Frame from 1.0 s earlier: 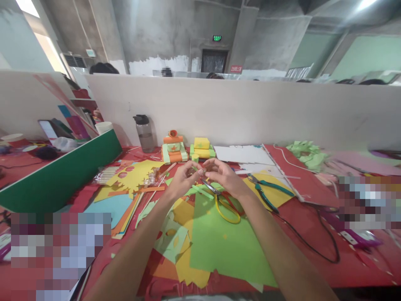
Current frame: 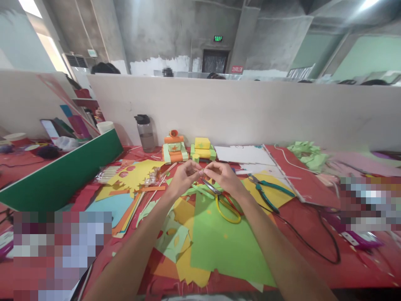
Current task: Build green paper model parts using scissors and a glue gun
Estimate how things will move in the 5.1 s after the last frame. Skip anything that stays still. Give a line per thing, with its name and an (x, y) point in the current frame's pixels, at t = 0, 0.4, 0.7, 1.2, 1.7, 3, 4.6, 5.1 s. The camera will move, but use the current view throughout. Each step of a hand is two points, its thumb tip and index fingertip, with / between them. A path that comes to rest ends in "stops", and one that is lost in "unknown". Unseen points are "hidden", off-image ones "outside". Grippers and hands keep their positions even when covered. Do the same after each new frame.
blue hot glue gun: hidden hidden hidden hidden hidden hidden (228, 163) (220, 169)
small green paper piece: (202, 171) (197, 168) (200, 169) (200, 170) (200, 170) (191, 167) (188, 165) (187, 164)
left hand: (207, 172)/(201, 171) (199, 167)/(198, 171) (203, 171)/(201, 175) (201, 173)/(199, 176) (200, 174)/(199, 176) (193, 171)/(190, 175) (190, 167)/(188, 170) (189, 166)/(189, 168)

